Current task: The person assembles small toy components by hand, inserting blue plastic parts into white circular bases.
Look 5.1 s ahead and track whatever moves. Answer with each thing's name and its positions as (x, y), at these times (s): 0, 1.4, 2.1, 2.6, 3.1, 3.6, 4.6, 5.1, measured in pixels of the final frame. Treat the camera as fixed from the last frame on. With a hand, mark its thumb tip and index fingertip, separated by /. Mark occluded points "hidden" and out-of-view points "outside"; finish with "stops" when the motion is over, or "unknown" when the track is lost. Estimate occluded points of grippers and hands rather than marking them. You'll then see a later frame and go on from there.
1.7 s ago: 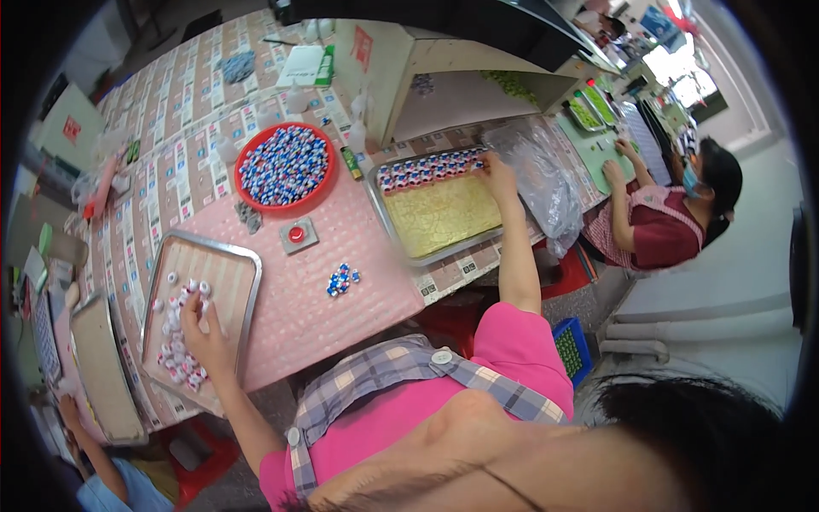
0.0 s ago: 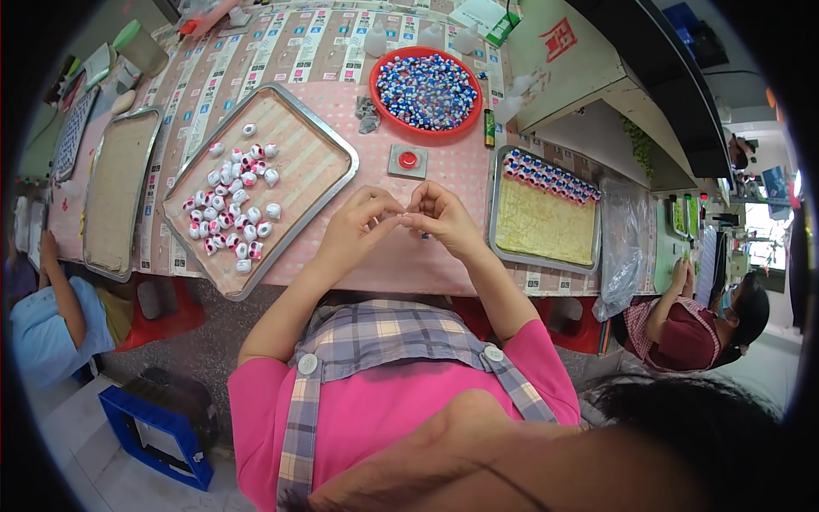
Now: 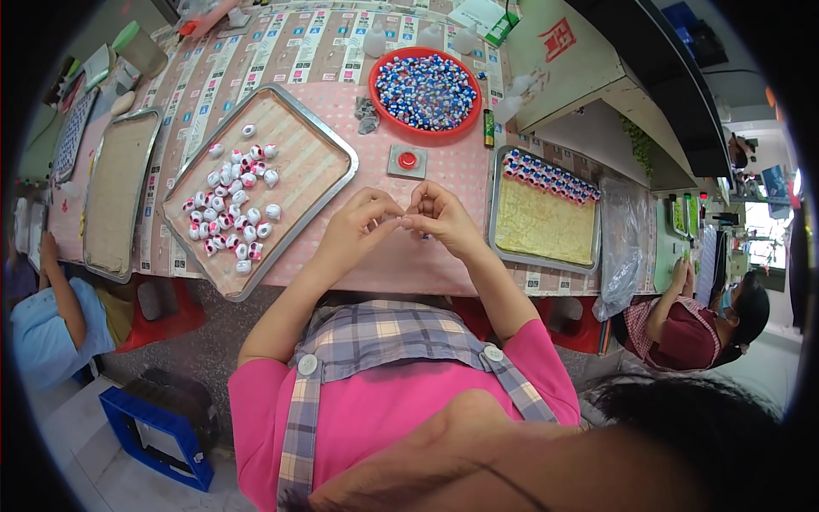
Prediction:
white and pink round base: (392, 215) (374, 196) (392, 213) (471, 176) (585, 204) hidden hidden hidden
small blue toy part: (409, 214) (401, 178) (403, 206) (481, 175) (588, 199) hidden hidden hidden
white and pink round base: hidden hidden hidden hidden hidden hidden (285, 173) (383, 209)
left hand: (397, 222)/(396, 214) (386, 207)/(371, 191) (398, 224)/(392, 205) (393, 210)/(384, 171) (246, 181)/(242, 167) (247, 170)/(249, 160) (287, 183)/(288, 168) (385, 221)/(389, 193)
right hand: (404, 219)/(410, 209) (406, 178)/(402, 171) (407, 207)/(404, 206) (481, 189)/(485, 175) (581, 204)/(590, 197) (564, 196)/(567, 188) (417, 204)/(416, 200) (403, 210)/(402, 199)

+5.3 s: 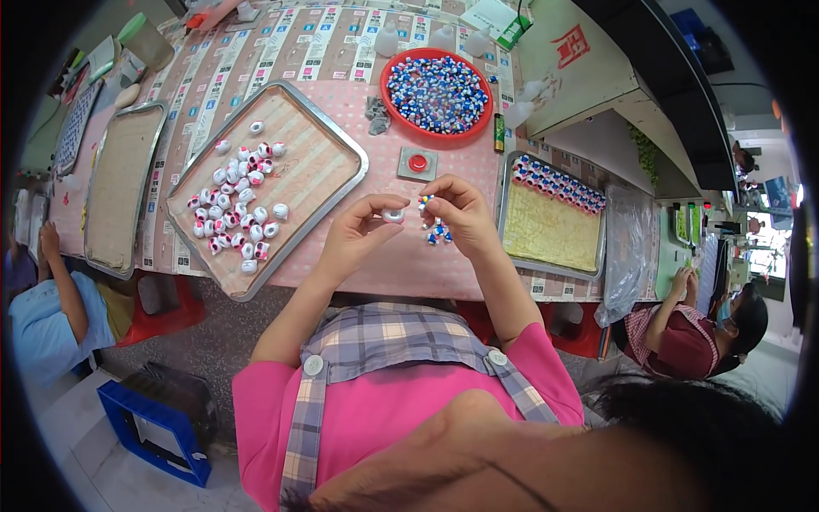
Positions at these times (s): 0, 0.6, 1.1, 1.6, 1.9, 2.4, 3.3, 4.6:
white and pink round base: (393, 215) (397, 219) (379, 215) (376, 197) (384, 197) (398, 219) (606, 219) hidden
small blue toy part: (425, 202) (413, 217) (425, 184) (422, 162) (410, 188) (406, 214) (609, 214) hidden
left hand: (398, 227)/(402, 204) (396, 217)/(399, 221) (396, 215)/(394, 210) (386, 204)/(383, 180) (394, 209)/(387, 187) (407, 230)/(396, 211) (329, 195)/(323, 168) (339, 179)/(341, 160)
right hand: (426, 203)/(424, 194) (416, 224)/(414, 211) (427, 189)/(424, 182) (426, 164)/(426, 160) (415, 189)/(410, 182) (413, 219)/(409, 213) (602, 216)/(611, 210) (431, 228)/(427, 216)

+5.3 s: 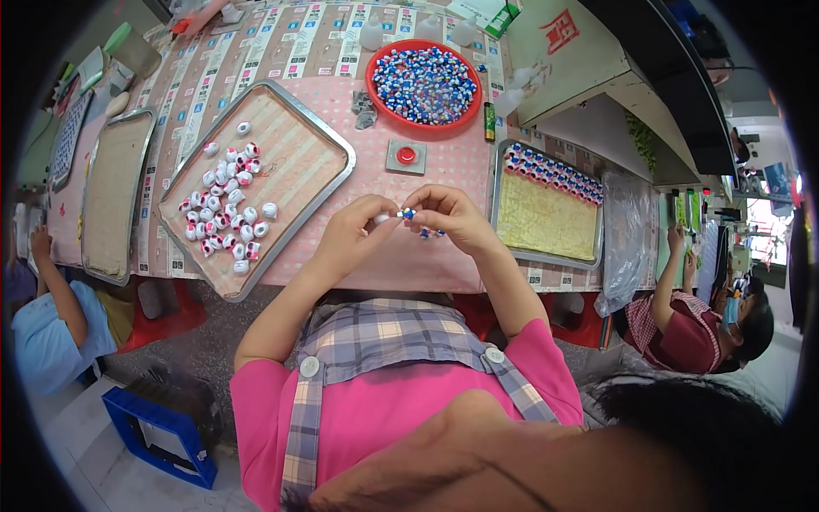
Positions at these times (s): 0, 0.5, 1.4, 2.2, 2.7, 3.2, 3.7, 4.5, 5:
white and pink round base: (381, 219) (372, 200) (359, 204) (368, 192) (382, 205) (524, 177) (511, 176) stops
small blue toy part: (407, 214) (411, 152) (409, 154) (383, 190) (393, 199) (529, 175) (512, 171) stops
white and pink round base: hidden hidden hidden hidden hidden hidden hidden (253, 146) (364, 206)
small blue toy part: hidden hidden hidden hidden hidden hidden hidden (441, 197) (409, 208)
left hand: (397, 226)/(396, 215) (381, 211)/(378, 192) (374, 209)/(373, 186) (374, 203)/(369, 185) (389, 219)/(380, 201) (315, 190)/(307, 169) (254, 181)/(253, 171) (255, 148)/(251, 143) (371, 206)/(371, 203)
right hand: (413, 209)/(410, 206) (417, 155)/(416, 147) (415, 154)/(414, 152) (388, 192)/(384, 185) (398, 207)/(391, 196) (520, 179)/(528, 172) (508, 180)/(518, 170) (445, 204)/(442, 193) (406, 218)/(407, 204)

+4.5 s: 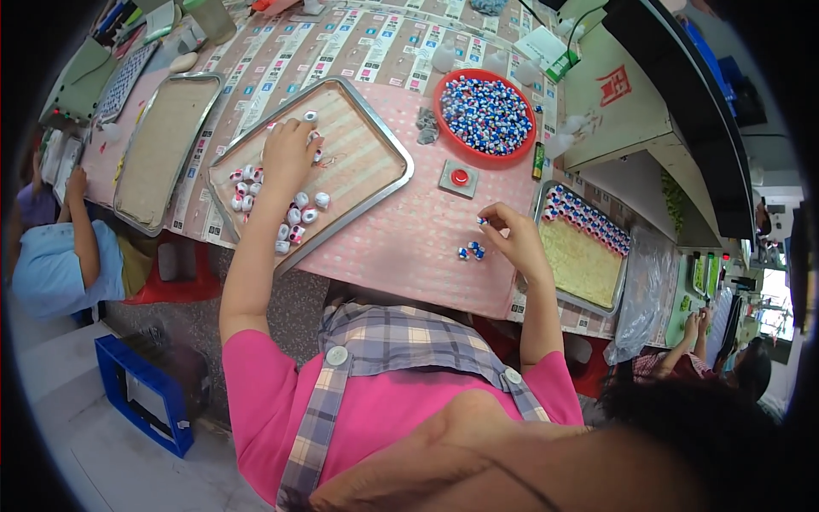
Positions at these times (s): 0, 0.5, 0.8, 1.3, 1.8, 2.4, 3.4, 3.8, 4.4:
white and pink round base: (314, 136) (413, 214) (434, 229) (421, 211) (413, 202) (423, 213) (557, 219) hidden hidden
small blue toy part: (482, 221) (454, 225) (452, 233) (466, 182) (461, 177) (435, 210) (561, 215) hidden hidden
white and pink round base: (310, 116) (310, 116) (310, 116) (310, 116) (310, 116) (310, 116) (310, 116) (308, 115) (407, 207)
left hand: (315, 138)/(312, 133) (420, 216)/(419, 214) (438, 232)/(436, 234) (424, 220)/(429, 207) (419, 212)/(420, 192) (430, 225)/(427, 206) (333, 161)/(332, 148) (306, 116)/(303, 107) (416, 215)/(418, 207)
right hand: (485, 229)/(484, 218) (450, 233)/(453, 220) (446, 242)/(448, 226) (471, 186)/(470, 178) (466, 179)/(466, 176) (441, 215)/(438, 206) (556, 221)/(565, 215) (557, 219)/(566, 209) (463, 255)/(462, 239)

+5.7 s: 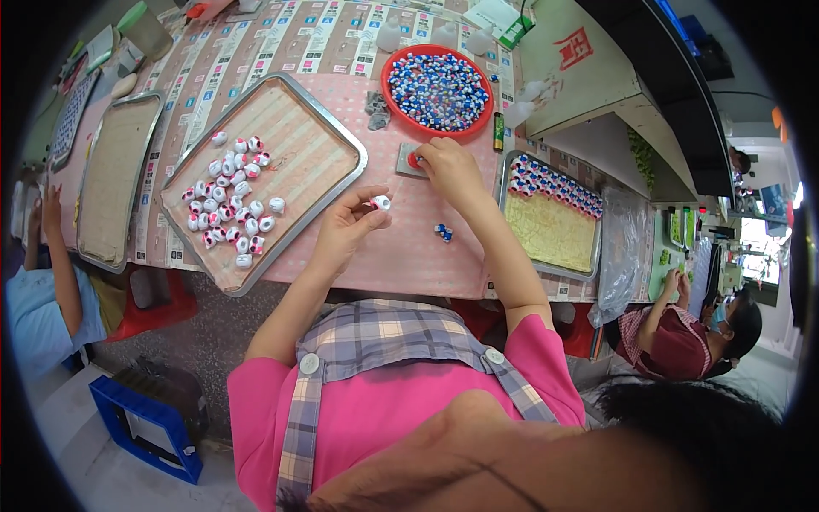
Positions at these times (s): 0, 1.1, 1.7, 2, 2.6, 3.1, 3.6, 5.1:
white and pink round base: (380, 202) (395, 216) (541, 193) (538, 196) hidden hidden hidden hidden
small blue toy part: (418, 159) (403, 211) (547, 192) (540, 192) hidden hidden hidden hidden
white and pink round base: hidden hidden hidden hidden (243, 143) (323, 173) (390, 208) (394, 210)
small blue toy part: hidden hidden hidden hidden (451, 231) (431, 199) (418, 200) (405, 204)
left hand: (384, 214)/(386, 188) (398, 226)/(394, 208) (334, 184)/(325, 158) (262, 162)/(257, 147) (249, 142)/(247, 134) (344, 167)/(346, 158) (402, 210)/(403, 202) (404, 220)/(396, 202)
right hand: (422, 161)/(422, 157) (408, 214)/(403, 209) (534, 195)/(543, 186) (534, 198)/(544, 190) (451, 240)/(457, 228) (437, 202)/(433, 193) (427, 198)/(423, 190) (410, 206)/(405, 199)

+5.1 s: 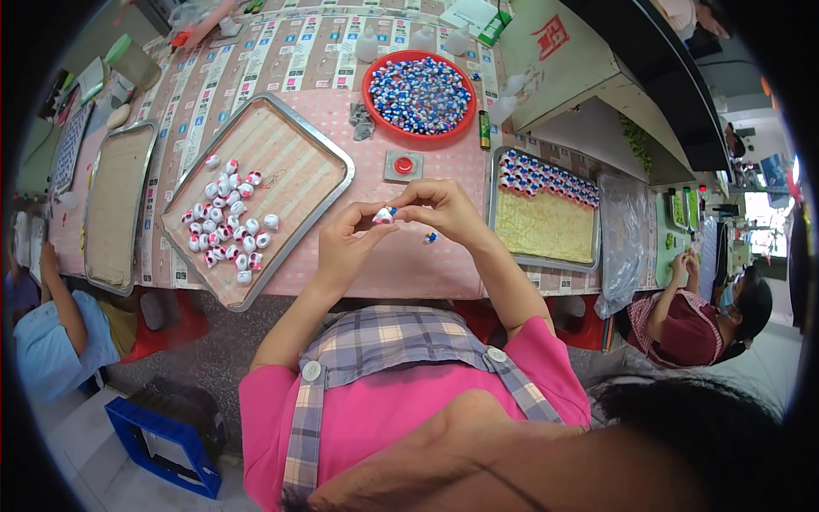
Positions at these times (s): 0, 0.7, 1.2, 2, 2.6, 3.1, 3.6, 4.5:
white and pink round base: (383, 216) (530, 186) hidden hidden hidden hidden hidden hidden
small blue toy part: (393, 210) (538, 184) hidden hidden hidden hidden hidden hidden
white and pink round base: hidden hidden hidden (383, 230) (385, 225) (362, 208) (368, 204) (384, 213)
small blue toy part: (430, 237) (430, 237) (430, 237) (414, 226) (404, 219) (406, 166) (400, 176) (394, 207)
left hand: (393, 226)/(384, 208) (358, 202)/(349, 173) (245, 205)/(241, 196) (389, 234)/(390, 225) (389, 230)/(394, 224) (370, 212)/(370, 196) (377, 215)/(370, 196) (398, 225)/(386, 208)
right hand: (398, 212)/(393, 205) (522, 192)/(531, 179) (543, 196)/(554, 186) (418, 232)/(417, 221) (411, 216)/(406, 208) (410, 166)/(410, 163) (407, 178)/(403, 172) (401, 213)/(396, 202)

